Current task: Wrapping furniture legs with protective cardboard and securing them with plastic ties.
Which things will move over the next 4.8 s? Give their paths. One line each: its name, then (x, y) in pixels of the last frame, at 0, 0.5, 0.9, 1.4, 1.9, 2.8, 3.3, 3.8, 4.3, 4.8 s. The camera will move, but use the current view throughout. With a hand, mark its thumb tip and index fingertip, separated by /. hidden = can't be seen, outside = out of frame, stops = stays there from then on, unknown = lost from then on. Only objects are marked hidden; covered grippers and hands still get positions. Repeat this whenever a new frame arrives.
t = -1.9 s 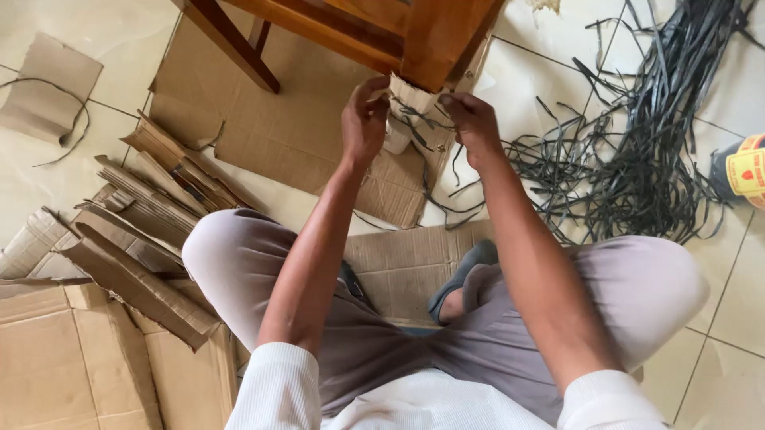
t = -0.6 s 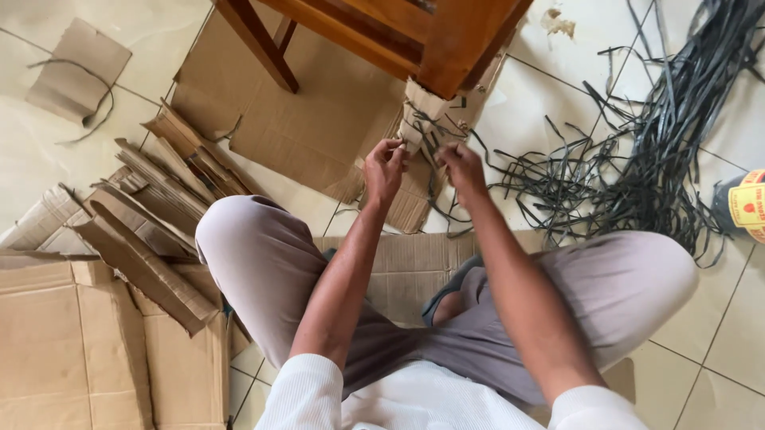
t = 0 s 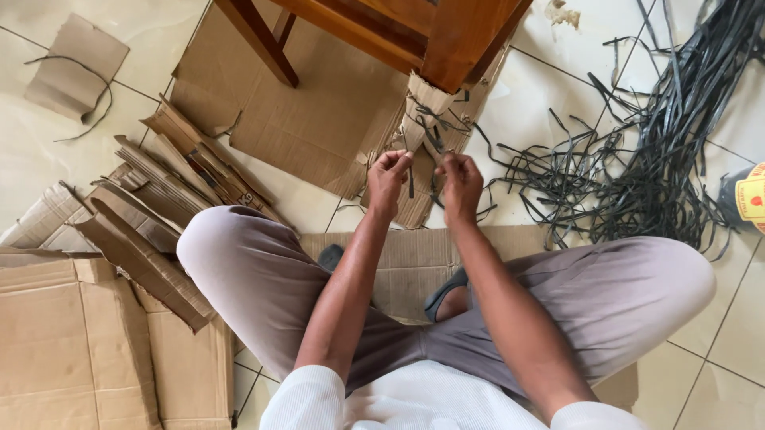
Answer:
left hand: (409, 154)/(407, 154) (415, 160)/(415, 162) (419, 165)/(419, 165) (421, 168)/(423, 164) (411, 156)/(410, 163) (409, 149)/(412, 148) (411, 158)/(405, 158) (397, 149)/(390, 158) stops
right hand: (447, 156)/(445, 159) (417, 177)/(414, 179) (429, 176)/(427, 173) (421, 154)/(425, 152) (423, 160)/(415, 148) (422, 151)/(423, 147) (429, 154)/(429, 147) (443, 138)/(444, 140) (450, 133)/(444, 136) (445, 154)/(440, 148)

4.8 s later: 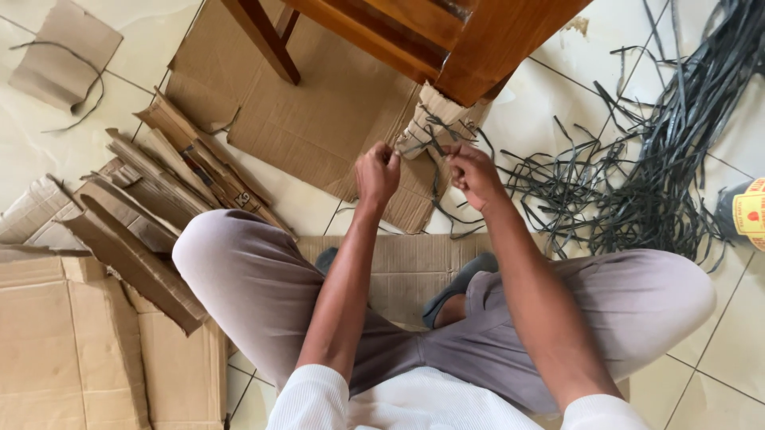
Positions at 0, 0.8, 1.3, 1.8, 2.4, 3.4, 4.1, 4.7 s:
left hand: (397, 150)/(391, 156) (428, 162)/(419, 170) (418, 148)/(415, 151) (418, 149)/(417, 157) (412, 151)/(412, 149) (415, 137)/(417, 138) (406, 137)/(410, 137) (408, 173)/(406, 180)
right hand: (450, 160)/(446, 154) (427, 161)/(424, 152) (422, 163)/(424, 163) (427, 155)/(426, 153) (421, 163)/(415, 155) (419, 161)/(423, 171) (450, 186)/(449, 184) (430, 192)/(431, 191)

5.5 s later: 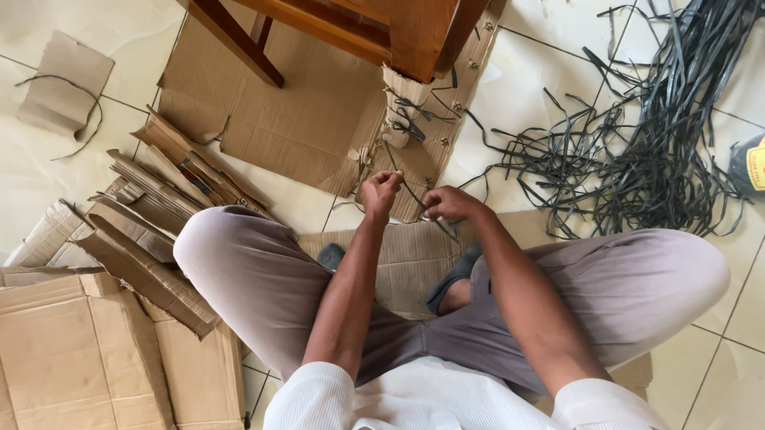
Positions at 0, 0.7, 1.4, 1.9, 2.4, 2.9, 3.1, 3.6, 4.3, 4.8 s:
black plastic tie: (414, 195) (449, 120) (434, 130) (416, 124) (417, 128) (421, 127) (422, 127) (427, 126) (415, 131) (410, 142)
left hand: (400, 171)/(401, 177) (384, 152)/(380, 144) (373, 128)/(386, 120) (373, 126)/(378, 120) (375, 127)/(383, 120) (390, 127)/(390, 122) (389, 130)/(386, 128) (381, 129)/(384, 122) (378, 136)/(378, 140) (385, 126)/(385, 128)
right hand: (427, 216)/(426, 213) (460, 153)/(459, 156) (439, 129)/(436, 127) (424, 129)/(413, 120) (420, 128)/(408, 122) (418, 131)/(420, 129) (414, 144)/(418, 138) (439, 133)/(438, 129) (427, 139)/(424, 137) (412, 146)/(410, 149)

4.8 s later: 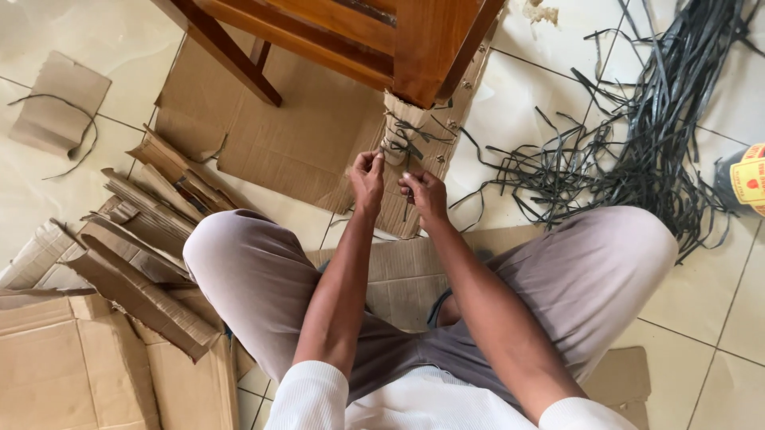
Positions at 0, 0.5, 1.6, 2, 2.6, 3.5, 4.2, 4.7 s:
left hand: (380, 153)/(380, 156) (386, 157)/(387, 158) (398, 180)/(398, 182) (399, 183)/(397, 185) (398, 185)/(400, 181) (380, 166)/(395, 166) (398, 175)/(401, 165) (394, 180)/(391, 178)
right hand: (406, 174)/(404, 176) (400, 182)/(395, 185) (404, 185)/(403, 179) (401, 197)/(402, 195) (403, 170)/(407, 171) (400, 174)/(401, 171) (404, 172)/(407, 168) (405, 179)/(404, 171)

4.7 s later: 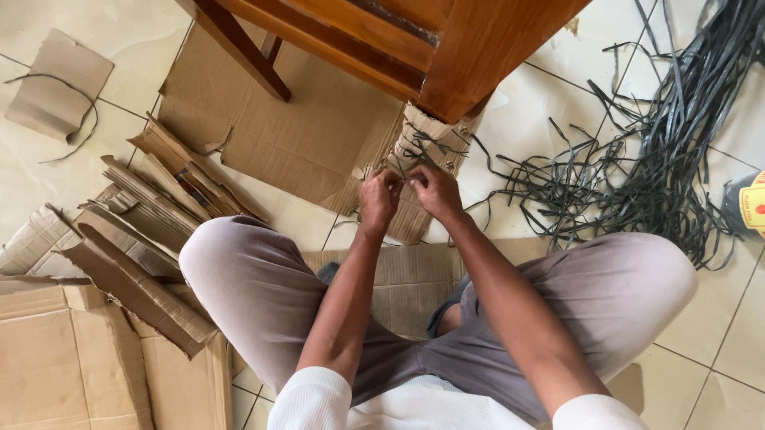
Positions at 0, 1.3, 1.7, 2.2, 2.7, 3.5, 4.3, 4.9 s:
left hand: (399, 182)/(397, 180) (386, 169)/(384, 167) (390, 178)/(397, 166) (402, 185)/(408, 178) (408, 180)/(404, 177) (403, 169)/(404, 175) (401, 165)/(402, 172) (400, 169)/(401, 167)
right hand: (411, 181)/(411, 173) (436, 165)/(440, 162) (431, 171)/(433, 166) (417, 178)/(414, 173) (412, 178)/(411, 170) (409, 178)/(412, 172) (410, 173)/(412, 168) (407, 174)/(407, 169)

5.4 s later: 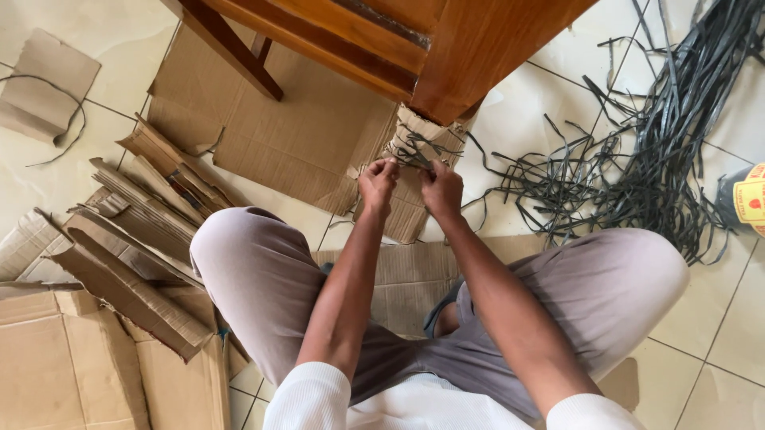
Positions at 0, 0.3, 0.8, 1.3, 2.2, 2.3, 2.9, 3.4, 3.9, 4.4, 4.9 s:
black plastic tie: (408, 161) (408, 157) (409, 154) (423, 138) stops
black plastic tie: (484, 215) (484, 215) (484, 215) (484, 215) (494, 187) (494, 193) (437, 211) (440, 195) (427, 183) (495, 147) (450, 155)
left hand: (394, 159)/(396, 163) (391, 156)/(393, 159) (404, 164)/(400, 162) (396, 170)/(392, 168) (390, 160)/(379, 146) (391, 165)/(384, 155) (428, 183)/(427, 188) (426, 183)/(425, 185) (396, 165)/(395, 167) (375, 158)/(374, 159) (388, 147)/(389, 152)
right hand: (420, 167)/(429, 173) (426, 168)/(432, 170) (412, 185)/(413, 182) (415, 202)/(416, 200) (480, 194)/(483, 191) (477, 197)/(476, 200) (435, 198)/(434, 195) (437, 191)/(435, 189) (437, 191)/(437, 197) (491, 170)/(485, 173) (435, 157)/(427, 152)

